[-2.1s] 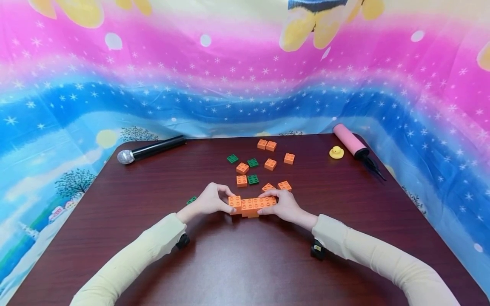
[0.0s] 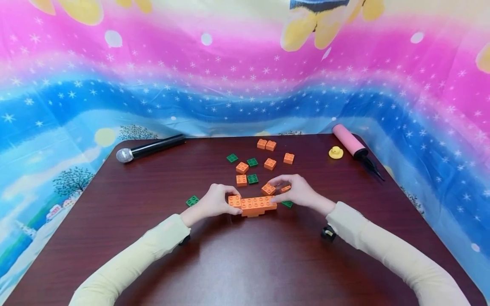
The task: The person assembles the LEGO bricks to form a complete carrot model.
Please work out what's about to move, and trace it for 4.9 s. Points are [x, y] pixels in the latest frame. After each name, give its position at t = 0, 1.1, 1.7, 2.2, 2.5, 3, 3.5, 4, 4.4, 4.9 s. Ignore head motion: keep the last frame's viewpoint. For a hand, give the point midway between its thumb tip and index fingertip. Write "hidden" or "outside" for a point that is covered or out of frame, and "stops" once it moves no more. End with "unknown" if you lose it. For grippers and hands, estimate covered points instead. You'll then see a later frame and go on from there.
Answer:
orange square LEGO brick: [286, 188] [283, 186] [280, 181] [272, 193] [271, 197] stops
left hand: [238, 205] [238, 205] [238, 205] [238, 205] [238, 205] [240, 205] [246, 206] stops
right hand: [266, 191] [278, 186] [276, 180] [268, 194] [267, 197] stops

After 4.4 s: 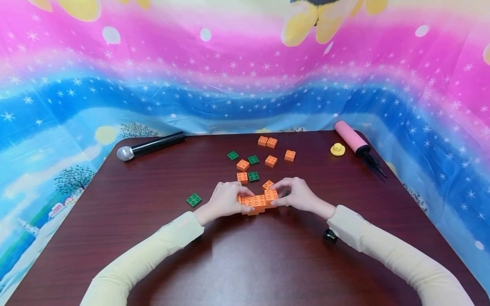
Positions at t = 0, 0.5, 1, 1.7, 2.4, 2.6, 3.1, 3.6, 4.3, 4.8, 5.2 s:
left hand: [250, 202] [250, 203] [250, 203] [250, 203] [249, 204] [249, 203] [249, 204] [250, 203] [248, 202] [242, 202] [240, 182]

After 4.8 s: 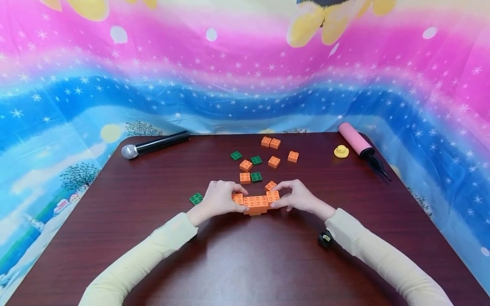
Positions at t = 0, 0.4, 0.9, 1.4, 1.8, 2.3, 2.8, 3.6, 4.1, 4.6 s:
orange square LEGO brick: [245, 178] [245, 178] [245, 178] [245, 178] [244, 177] [243, 179] [248, 195] stops
left hand: [245, 202] [243, 182] [241, 175] [241, 178] [239, 178] [239, 181] [244, 197] [246, 200] stops

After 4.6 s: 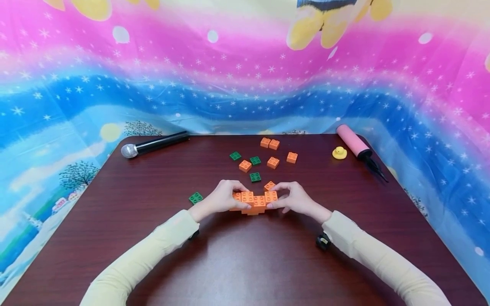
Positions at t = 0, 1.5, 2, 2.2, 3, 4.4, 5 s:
orange square LEGO brick: [269, 186] [269, 186] [269, 186] [269, 186] [269, 188] [260, 190] [259, 195]
right hand: [264, 198] [264, 199] [271, 191] [272, 185] [266, 187] [256, 191] [255, 197]

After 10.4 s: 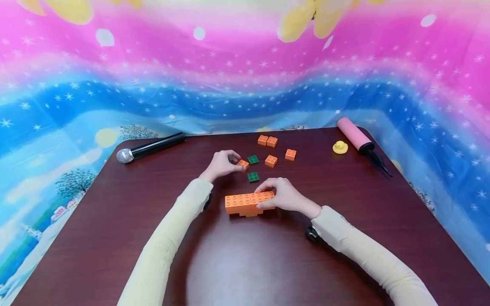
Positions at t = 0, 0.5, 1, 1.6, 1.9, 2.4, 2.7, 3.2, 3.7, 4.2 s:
orange square LEGO brick: [243, 164] [243, 164] [241, 165] [234, 170] [234, 183] [236, 195] stops
left hand: [239, 163] [240, 165] [238, 165] [231, 171] [232, 184] [233, 196] [234, 198] stops

